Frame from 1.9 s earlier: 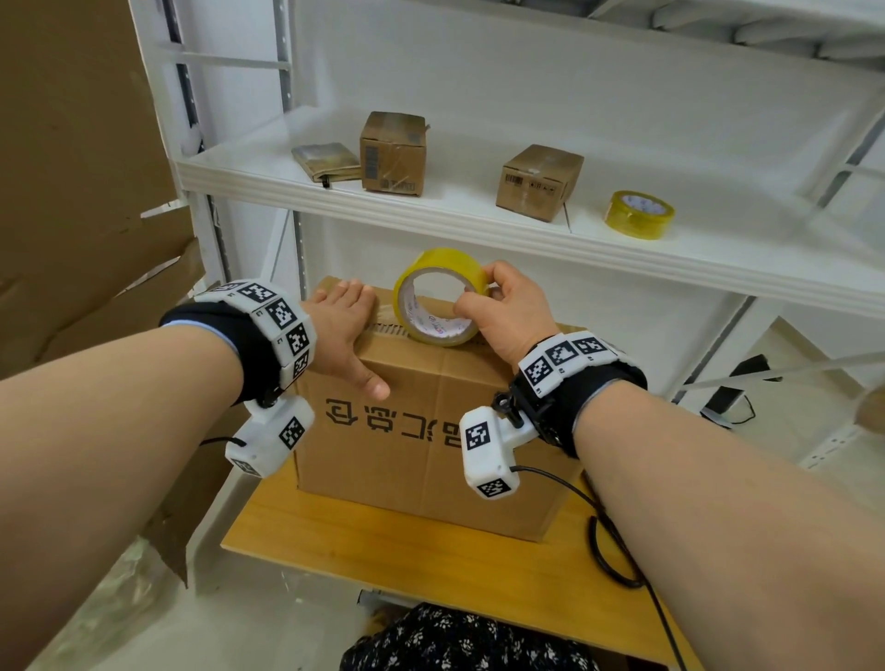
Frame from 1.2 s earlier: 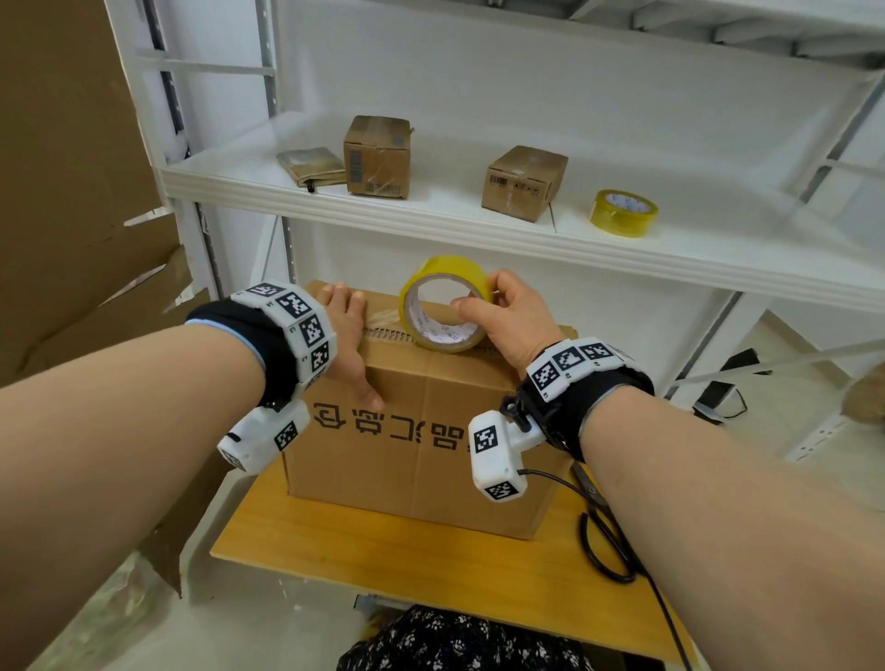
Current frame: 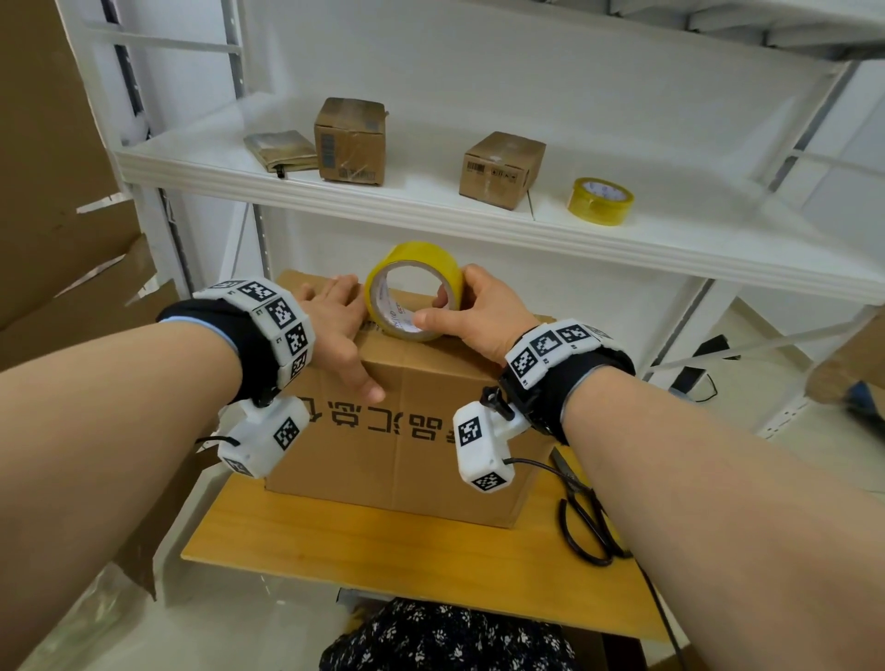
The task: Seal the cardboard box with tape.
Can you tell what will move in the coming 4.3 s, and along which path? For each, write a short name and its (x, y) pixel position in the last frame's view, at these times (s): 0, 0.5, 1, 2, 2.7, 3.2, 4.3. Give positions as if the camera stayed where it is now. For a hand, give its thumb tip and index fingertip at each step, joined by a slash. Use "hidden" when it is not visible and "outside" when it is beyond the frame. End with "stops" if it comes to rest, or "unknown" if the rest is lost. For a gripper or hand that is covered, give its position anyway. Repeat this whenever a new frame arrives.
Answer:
yellow tape roll: (415, 291) (421, 292) (449, 295) (444, 294) (475, 299) (468, 301) (462, 305)
left hand: (384, 395)/(379, 292) (384, 397)/(375, 291) (383, 394)/(372, 284) (427, 393)/(414, 296) (432, 395)/(406, 289) (464, 406)/(447, 304) (449, 408)/(420, 299)
right hand: (411, 315)/(440, 300) (429, 309)/(450, 298) (464, 310)/(468, 292) (449, 317)/(470, 307) (491, 312)/(502, 308) (466, 320)/(489, 312) (474, 327)/(495, 331)

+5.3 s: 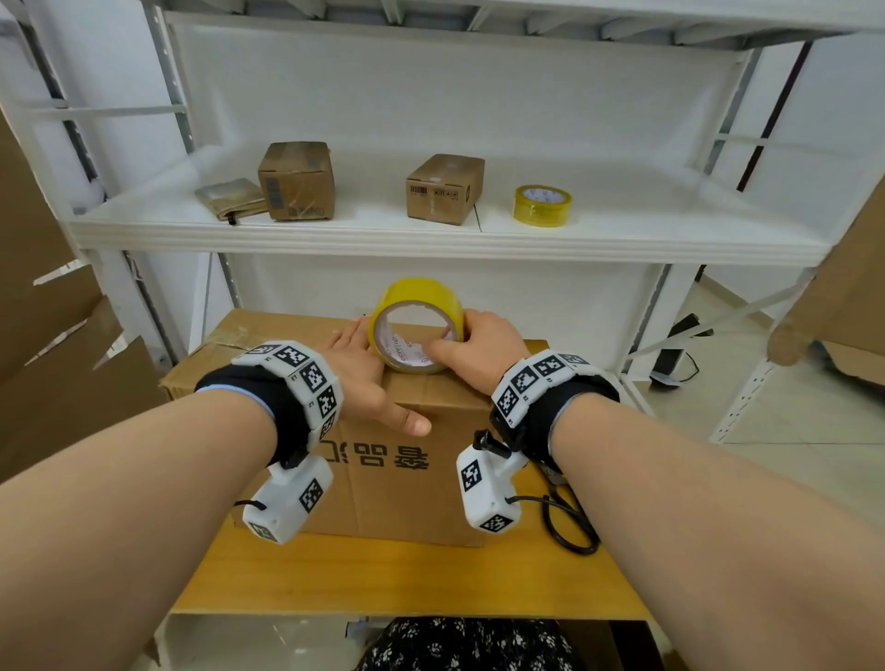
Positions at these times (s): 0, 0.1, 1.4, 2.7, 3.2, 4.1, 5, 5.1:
yellow tape roll: (416, 324) (417, 325) (449, 318) (447, 317) (447, 319) (476, 322) stops
left hand: (431, 425)/(403, 327) (431, 426)/(402, 327) (444, 416)/(409, 312) (433, 398)/(365, 313) (438, 401)/(394, 353) (437, 394)/(398, 317) (444, 406)/(387, 313) (445, 406)/(384, 323)
right hand: (423, 343)/(445, 349) (430, 342)/(449, 347) (469, 331)/(470, 339) (461, 329)/(470, 339) (440, 337)/(466, 334) (491, 321)/(502, 332) (502, 303)/(499, 340) (504, 303)/(501, 342)

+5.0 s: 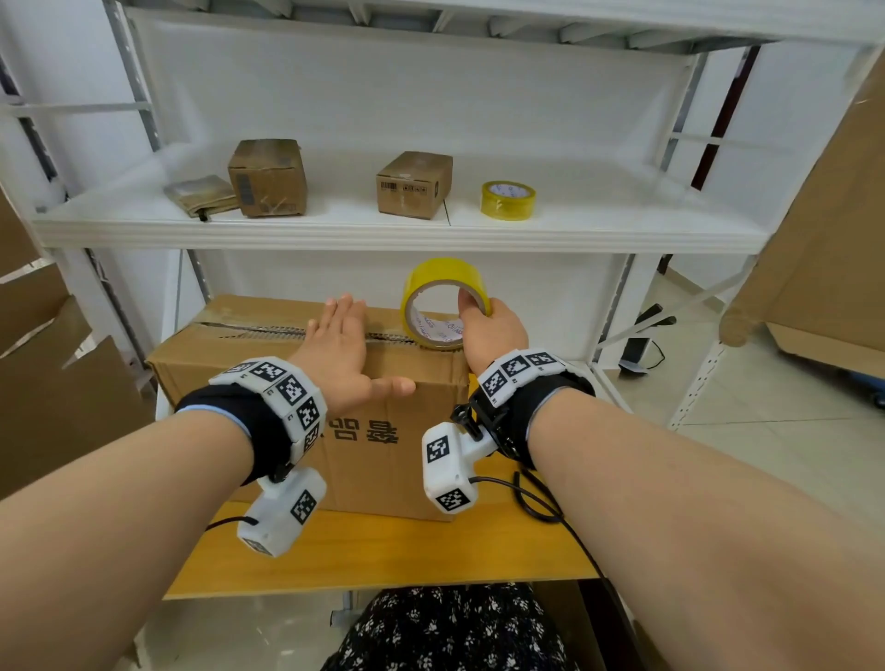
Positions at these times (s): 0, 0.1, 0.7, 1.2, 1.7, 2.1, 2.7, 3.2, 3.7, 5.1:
yellow tape roll: (445, 303) (446, 304) (445, 305) (458, 305) (446, 304) (455, 303) (461, 304) (468, 302) (458, 303) (509, 338)
left hand: (414, 384)/(359, 300) (415, 384)/(356, 310) (414, 382)/(380, 336) (425, 386)/(401, 322) (426, 388)/(394, 325) (427, 387)/(395, 325) (428, 391)/(406, 329) (458, 394)/(423, 306) (466, 398)/(430, 319) (469, 401)/(456, 324)
right hand: (467, 288)/(465, 323) (469, 288)/(467, 325) (467, 291)/(470, 328) (476, 296)/(478, 326) (471, 309)/(476, 323) (463, 314)/(473, 319) (490, 309)/(494, 319) (488, 312)/(487, 325) (482, 310)/(480, 329) (518, 354)/(507, 368)

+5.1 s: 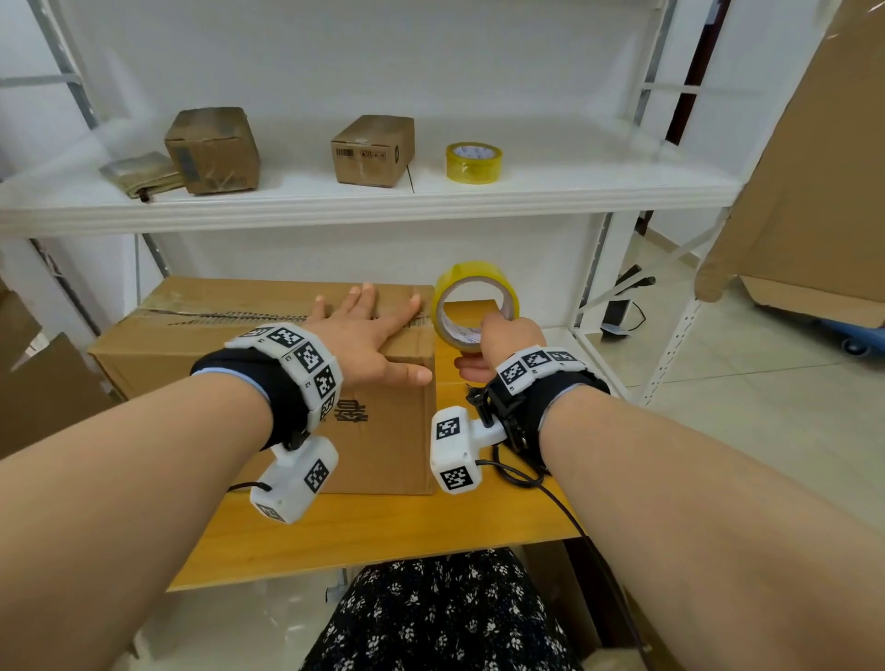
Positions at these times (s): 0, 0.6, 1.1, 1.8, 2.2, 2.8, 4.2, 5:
large cardboard box with printed characters: (274, 387) (276, 389) (277, 387) (277, 389) (280, 421) (304, 413) (322, 378) (346, 378)
yellow tape roll: (474, 306) (472, 312) (474, 318) (473, 326) (468, 312) (472, 275) (214, 226) (285, 225)
left hand: (431, 373)/(417, 295) (447, 373)/(415, 291) (447, 384)/(421, 276) (442, 390)/(431, 277) (434, 382)/(419, 280) (436, 347)/(421, 232) (240, 281)/(225, 242) (244, 300)/(237, 268)
right hand: (485, 322)/(474, 337) (471, 338)/(467, 351) (469, 344)/(470, 356) (459, 349)/(464, 360) (464, 339)/(466, 350) (462, 305)/(464, 319) (232, 241)/(259, 238) (316, 211)/(330, 207)

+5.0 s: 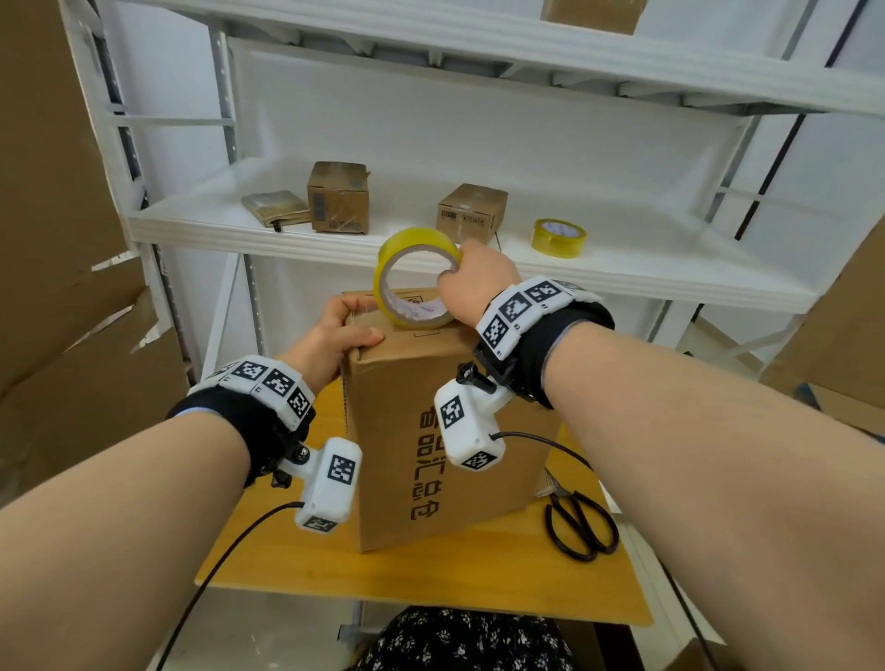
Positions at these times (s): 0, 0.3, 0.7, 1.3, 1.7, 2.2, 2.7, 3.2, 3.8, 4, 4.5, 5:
large cardboard box with printed characters: (449, 418) (448, 417) (448, 418) (450, 419) (453, 419) (452, 420) (457, 422) (457, 420) (470, 420) (470, 421) (465, 419) (476, 421)
yellow tape roll: (419, 277) (440, 276) (430, 276) (445, 277) (464, 276) (465, 275) (463, 275) (455, 277) (487, 275) (479, 277) (508, 276) (500, 274)
left hand: (379, 335)/(377, 306) (383, 335)/(380, 307) (365, 311)/(378, 303) (363, 323)/(383, 307) (365, 318)/(383, 305) (371, 311)/(373, 299) (398, 304)/(390, 318) (402, 315)/(398, 328) (437, 305)/(437, 320) (431, 312)/(434, 329) (442, 314)/(427, 327) (450, 309)/(453, 319)
right hand: (450, 269)/(458, 267) (476, 269)/(478, 268) (437, 289)/(459, 305) (478, 275)/(491, 295) (477, 282)/(491, 292) (493, 279)/(501, 293) (491, 282)/(504, 303) (487, 280)/(505, 300) (495, 292)/(518, 309) (499, 290)/(518, 310) (535, 274)/(554, 293) (516, 287)/(536, 300)

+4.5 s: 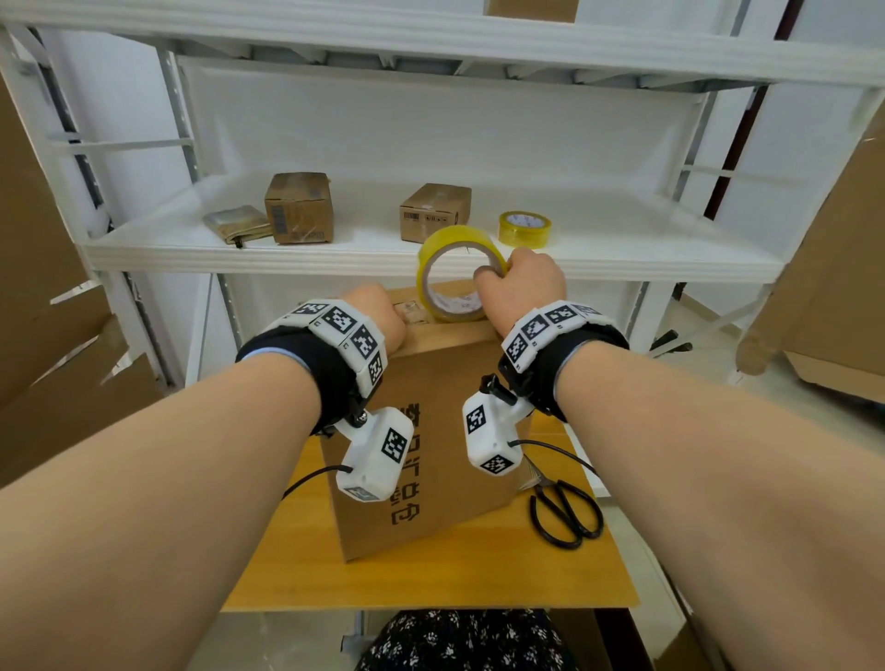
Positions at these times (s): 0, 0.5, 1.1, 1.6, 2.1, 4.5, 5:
large cardboard box with printed characters: (431, 419) (437, 421) (437, 417) (429, 424) (395, 429) (345, 382) (345, 382)
yellow tape roll: (460, 273) (454, 271) (484, 272) (467, 270) (425, 276) (436, 302) (436, 302)
left hand: (398, 316)/(386, 331) (405, 311)/(407, 321) (426, 312)/(411, 320) (422, 298)/(411, 295) (392, 307)/(384, 306) (552, 431)/(536, 464) (554, 501)/(551, 525)
right hand: (488, 268)/(507, 285) (469, 283)/(493, 294) (513, 265)/(518, 279) (475, 284)/(497, 301) (451, 285)/(469, 307) (572, 455)/(568, 455) (554, 522)/(575, 531)

